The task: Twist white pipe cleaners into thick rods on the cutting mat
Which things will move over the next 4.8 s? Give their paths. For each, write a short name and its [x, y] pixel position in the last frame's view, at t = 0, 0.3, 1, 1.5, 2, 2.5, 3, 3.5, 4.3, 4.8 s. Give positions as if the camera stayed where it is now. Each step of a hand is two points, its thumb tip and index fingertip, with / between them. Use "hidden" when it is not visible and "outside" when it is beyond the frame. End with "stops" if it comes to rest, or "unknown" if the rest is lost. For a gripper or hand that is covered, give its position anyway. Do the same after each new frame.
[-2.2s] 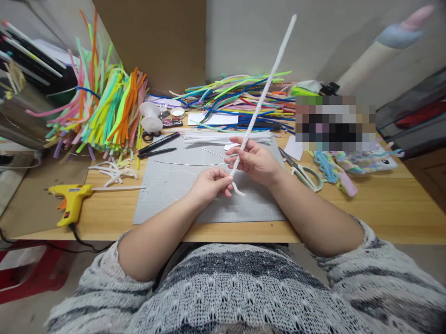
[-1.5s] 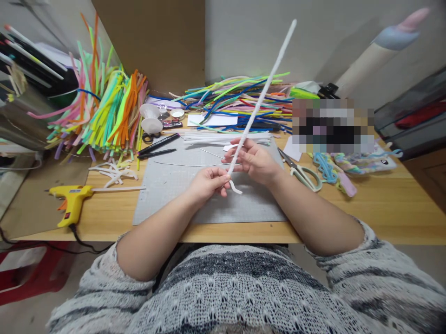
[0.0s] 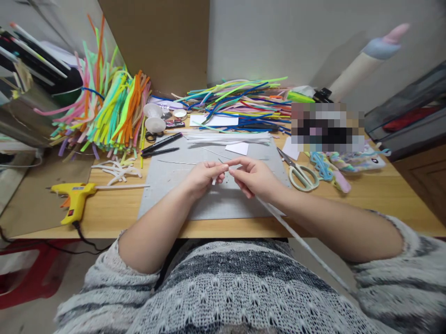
thick twisted white pipe cleaner rod: [284, 224] [277, 218] [273, 228] [271, 215] [271, 215] [271, 215] [275, 220] stops
left hand: [232, 167]/[226, 174] [227, 165]/[222, 168] [227, 179]/[225, 181] [233, 170]/[225, 175] [225, 166]/[224, 169] [232, 174]/[227, 180] [228, 169]/[223, 172] [228, 174]/[224, 178] [233, 170]/[228, 174] [231, 172]/[229, 172]
right hand: [228, 170]/[224, 167] [233, 166]/[228, 163] [228, 188]/[225, 187] [237, 166]/[232, 160] [229, 178]/[227, 176] [235, 169]/[234, 166] [229, 184]/[226, 182] [231, 177]/[226, 174] [234, 172]/[227, 169] [232, 175]/[229, 174]

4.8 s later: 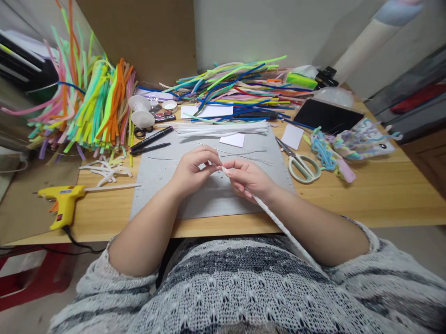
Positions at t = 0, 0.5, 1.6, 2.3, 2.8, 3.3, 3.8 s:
thick twisted white pipe cleaner rod: [272, 215] [261, 215] [252, 215] [255, 216] [259, 213] [268, 210] [274, 69]
left hand: [223, 167]/[221, 168] [220, 159]/[213, 161] [208, 150]/[202, 153] [215, 157]/[208, 162] [215, 156]/[213, 159] [215, 164]/[215, 166] [217, 173]/[216, 173]
right hand: [225, 171]/[221, 169] [223, 168]/[226, 171] [212, 166]/[211, 169] [214, 168]/[217, 171] [219, 164]/[223, 168] [220, 174]/[226, 178] [223, 154]/[231, 160]

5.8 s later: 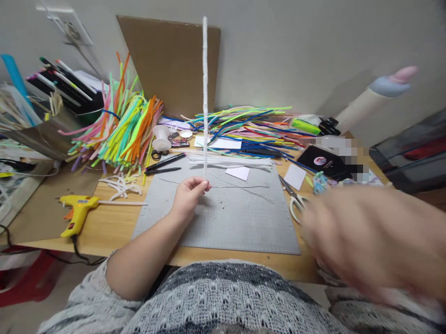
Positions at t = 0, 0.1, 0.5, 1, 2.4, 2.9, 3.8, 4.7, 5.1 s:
thick twisted white pipe cleaner rod: [206, 102] [197, 93] [174, 97] [172, 102] [227, 138] [250, 140] [259, 156] [261, 142] [258, 119]
white pipe cleaner: hidden hidden [233, 163] [227, 151] [277, 189] [280, 191] [277, 184] [276, 179] [274, 192]
left hand: [210, 182]/[207, 184] [207, 180]/[204, 182] [198, 175]/[197, 177] [198, 174]/[196, 177] [225, 199]/[221, 202] [228, 201]/[223, 198] [229, 204]/[225, 201] [223, 194]/[219, 196] [219, 192]/[215, 194]

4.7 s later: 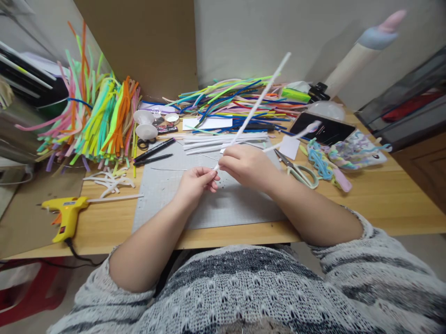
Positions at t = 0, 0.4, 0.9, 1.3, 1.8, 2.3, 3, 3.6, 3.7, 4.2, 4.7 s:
thick twisted white pipe cleaner rod: [254, 110] [249, 80] [270, 94] [250, 75] [244, 69] [219, 69] [265, 77] [265, 79] [267, 77] [338, 159] [284, 171]
white pipe cleaner: [273, 148] [273, 161] [201, 122] [192, 145] [125, 205] [277, 232] [230, 136] [214, 135] [214, 138] [229, 135] [235, 143]
left hand: [221, 172]/[217, 176] [216, 169]/[213, 174] [220, 192]/[218, 192] [220, 175]/[215, 174] [206, 170]/[204, 171] [208, 166]/[205, 168] [220, 182]/[215, 184] [219, 174]/[212, 176] [218, 172]/[210, 175] [214, 176]/[213, 180] [223, 182]/[218, 184]
right hand: [223, 166]/[222, 168] [222, 167]/[222, 170] [203, 179]/[207, 179] [234, 139]/[222, 125] [191, 171]/[180, 164] [216, 184]/[203, 181] [205, 144]/[200, 152] [219, 155]/[217, 161] [223, 175]/[220, 180] [221, 174]/[225, 175] [221, 185]/[227, 187]

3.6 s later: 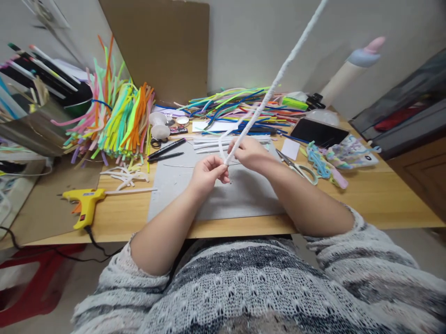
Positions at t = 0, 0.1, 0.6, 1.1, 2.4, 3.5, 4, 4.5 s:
thick twisted white pipe cleaner rod: [275, 85] [277, 84] [335, 151] [290, 163] [273, 209] [281, 222] [280, 227] [276, 221]
white pipe cleaner: [227, 133] [228, 134] [240, 133] [245, 139] [210, 124] [194, 165] [209, 150] [215, 147]
left hand: [233, 166]/[224, 169] [231, 164]/[223, 168] [225, 170]/[225, 173] [234, 175]/[229, 177] [234, 169]/[230, 170] [237, 177]/[234, 179] [238, 180]/[232, 180] [238, 177]/[235, 177]
right hand: [230, 151]/[227, 157] [235, 167]/[231, 172] [232, 167]/[236, 169] [233, 177]/[238, 179] [239, 163]/[244, 168] [240, 180]/[243, 184] [235, 184]/[241, 189] [239, 177]/[244, 182]

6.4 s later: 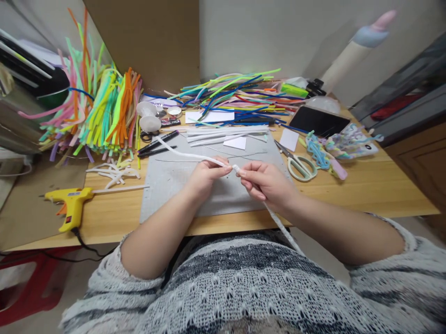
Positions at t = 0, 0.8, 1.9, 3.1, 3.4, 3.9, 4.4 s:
thick twisted white pipe cleaner rod: [277, 220] [270, 214] [270, 217] [267, 218] [264, 208] stops
white pipe cleaner: [190, 155] [183, 150] [166, 171] [186, 163] [172, 155] [177, 159] [195, 160]
left hand: [233, 169]/[229, 169] [232, 165]/[227, 165] [230, 163]/[224, 168] [234, 169]/[234, 169] [228, 158]/[223, 162] [220, 154]/[217, 157] [226, 152]/[218, 175]
right hand: [237, 172]/[244, 178] [229, 167]/[233, 174] [230, 164]/[234, 172] [232, 174]/[240, 181] [226, 164]/[230, 167] [219, 160]/[227, 163] [227, 160]/[235, 163]

